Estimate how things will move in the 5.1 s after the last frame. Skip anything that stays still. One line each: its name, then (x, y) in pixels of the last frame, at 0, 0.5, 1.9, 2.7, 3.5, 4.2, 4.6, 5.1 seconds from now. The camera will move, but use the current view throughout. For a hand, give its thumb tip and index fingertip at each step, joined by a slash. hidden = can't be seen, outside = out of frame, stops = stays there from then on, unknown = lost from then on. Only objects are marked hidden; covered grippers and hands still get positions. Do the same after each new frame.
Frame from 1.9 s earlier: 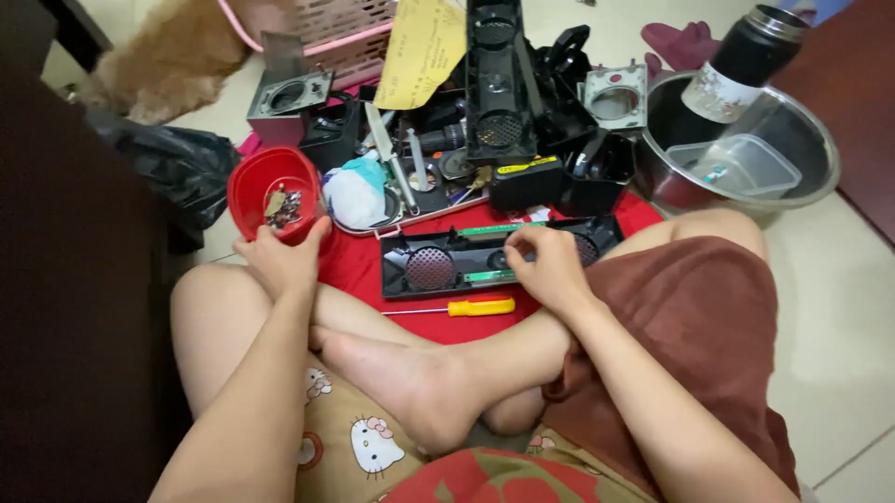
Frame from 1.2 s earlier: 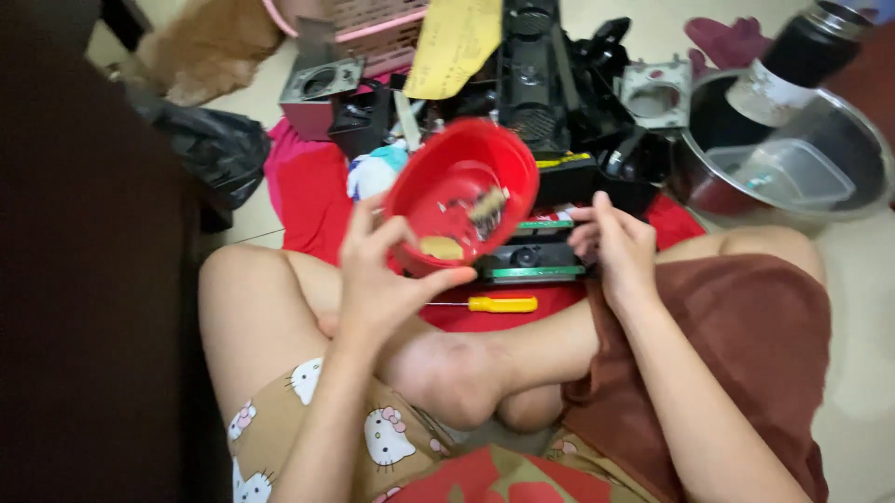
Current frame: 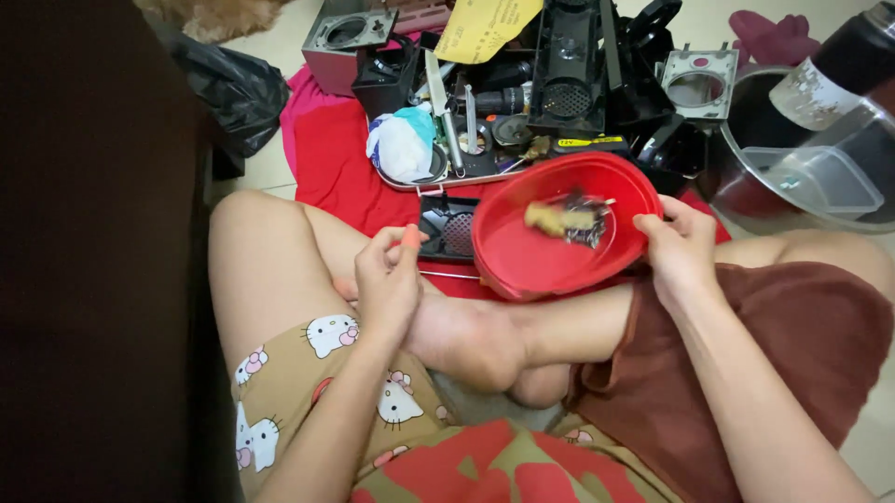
red plastic container: (565, 226) (561, 233) (526, 248) (524, 260) stops
left hand: (407, 228)/(423, 236) (430, 220)/(445, 287) (457, 272)/(460, 286) (459, 280)/(460, 288) stops
right hand: (641, 216)/(640, 197) (639, 231)/(647, 212) (596, 271)/(614, 256) (585, 290)/(598, 256) (537, 293)/(539, 289) (547, 271)/(546, 269) (563, 264)/(560, 265) (559, 250)/(554, 244)

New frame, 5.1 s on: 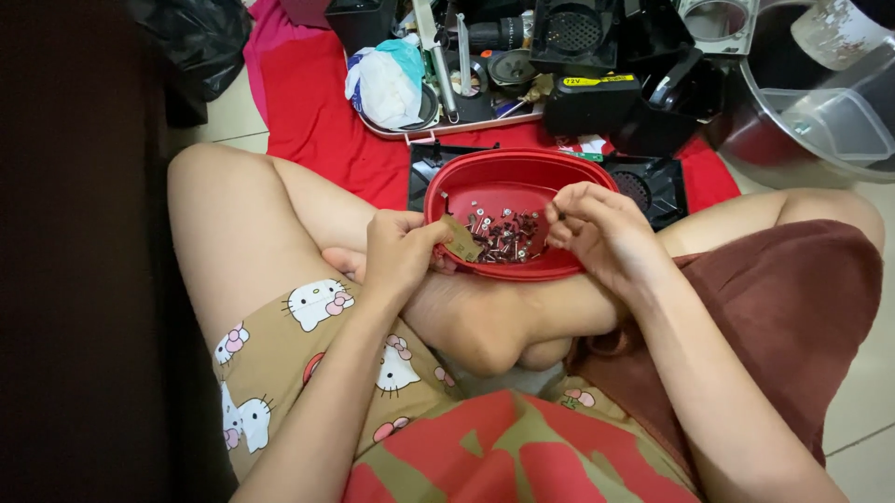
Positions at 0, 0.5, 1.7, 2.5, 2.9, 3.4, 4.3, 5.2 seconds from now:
right hand: (562, 203)/(557, 196) (562, 219)/(556, 213) (515, 258)/(512, 251) (527, 257)/(524, 249) (523, 258)/(521, 253) (520, 260)/(523, 254) (535, 244)/(530, 234) (588, 217)/(612, 224)

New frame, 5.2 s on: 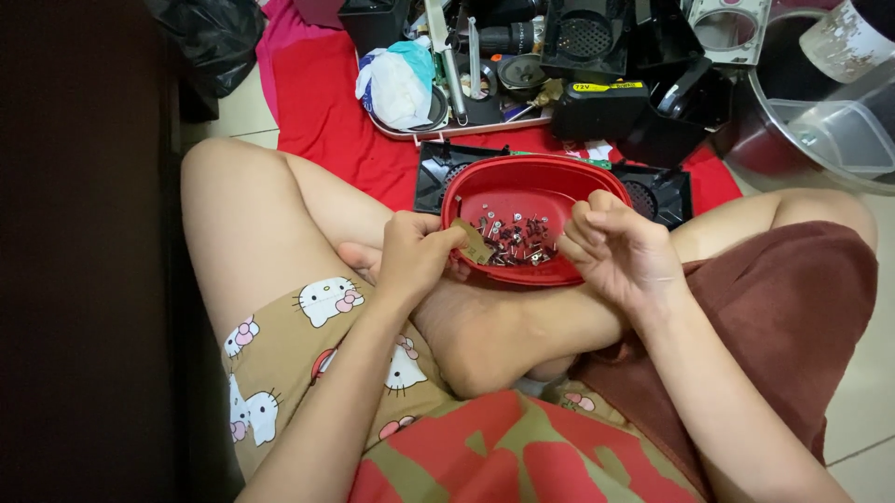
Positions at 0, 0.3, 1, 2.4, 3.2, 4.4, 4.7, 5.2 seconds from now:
red plastic container: (534, 219) (532, 220) (528, 218) (529, 219) (538, 220) (289, 47) stops
small black screws: hidden hidden hidden hidden (584, 201) hidden hidden (461, 238)
left hand: (461, 245)/(467, 252) (466, 247)/(470, 254) (460, 247)/(464, 254) (457, 245)/(464, 252) (462, 240)/(463, 253) (440, 168)/(481, 198) (465, 202)/(505, 191) (438, 203)/(477, 197)
right hand: (597, 219)/(621, 227) (603, 232)/(621, 226) (514, 233)/(510, 225) (502, 224)/(501, 215) (594, 192)/(589, 197) (571, 197)/(559, 197) (448, 214)/(445, 216) (444, 206)/(437, 210)

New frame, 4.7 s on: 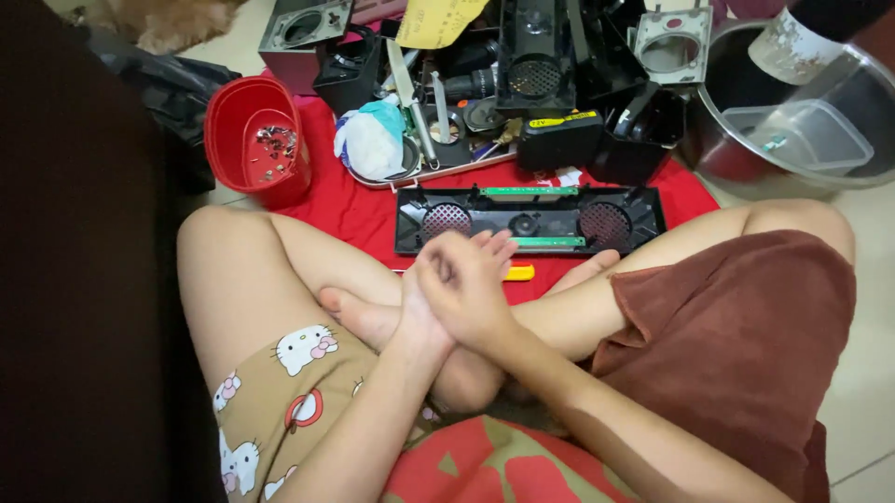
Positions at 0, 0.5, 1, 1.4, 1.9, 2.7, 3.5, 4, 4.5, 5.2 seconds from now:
small black screws: hidden (443, 281) hidden hidden hidden hidden (453, 272) (456, 275) (456, 267) hidden
left hand: (445, 248)/(482, 234) (427, 251)/(463, 241) (434, 230)/(459, 227) (434, 229)/(484, 224) (437, 227)/(487, 219) (435, 225)/(472, 221) (462, 221)/(478, 228) (476, 224)/(487, 227) (459, 216)/(474, 233) (482, 218)/(472, 253)
right hand: (420, 262)/(418, 263) (413, 255)/(407, 259) (436, 266)/(419, 262) (433, 274)/(430, 270) (435, 271)/(438, 271) (436, 266)/(428, 259) (471, 238)/(451, 241) (477, 233)/(467, 239) (505, 229)/(497, 218) (481, 240)/(483, 231)

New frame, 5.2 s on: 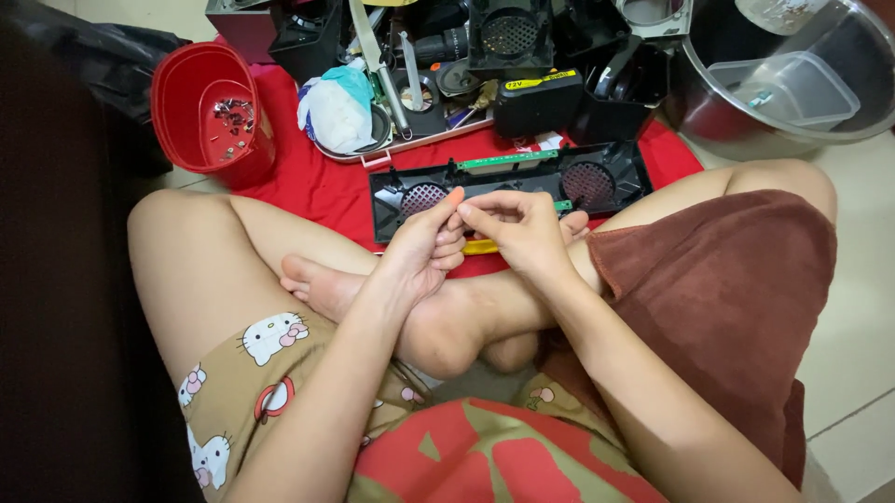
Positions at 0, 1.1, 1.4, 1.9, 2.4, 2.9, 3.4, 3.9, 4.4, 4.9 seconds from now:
left hand: (456, 187)/(448, 226) (462, 195)/(448, 233) (461, 195)/(449, 235) (419, 188)/(426, 212) (428, 195)/(437, 214) stops
right hand: (457, 211)/(459, 201) (461, 222)/(462, 214) (462, 222)/(462, 214) (553, 199)/(549, 191) (583, 193)/(577, 186) (577, 198)/(575, 194) stops

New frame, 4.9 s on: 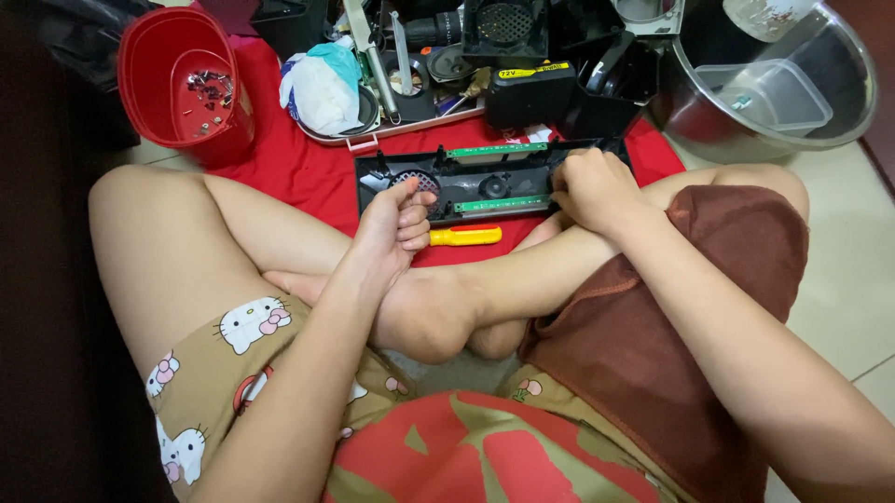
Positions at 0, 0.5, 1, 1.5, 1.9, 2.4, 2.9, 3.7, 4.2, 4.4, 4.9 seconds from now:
small black screws: hidden hidden hidden hidden hidden hidden hidden hidden hidden (437, 229) (457, 240)
left hand: (412, 178)/(431, 198) (412, 178)/(431, 197) (412, 180)/(430, 197) (412, 178)/(431, 197) (412, 179)/(431, 197) (412, 178)/(432, 197) (412, 177)/(431, 197) (415, 180)/(434, 197) (420, 177)/(434, 191) (434, 186)/(457, 179) (458, 194)/(487, 191)
right hand: (562, 195)/(561, 193) (562, 196)/(558, 193) (564, 196)/(559, 194) (566, 196)/(559, 192) (565, 197)/(563, 196) (559, 198)/(563, 192) (562, 199)/(562, 194) (562, 197)/(565, 197) (562, 200)/(566, 197) (532, 191)/(530, 182) (454, 223)/(455, 220)

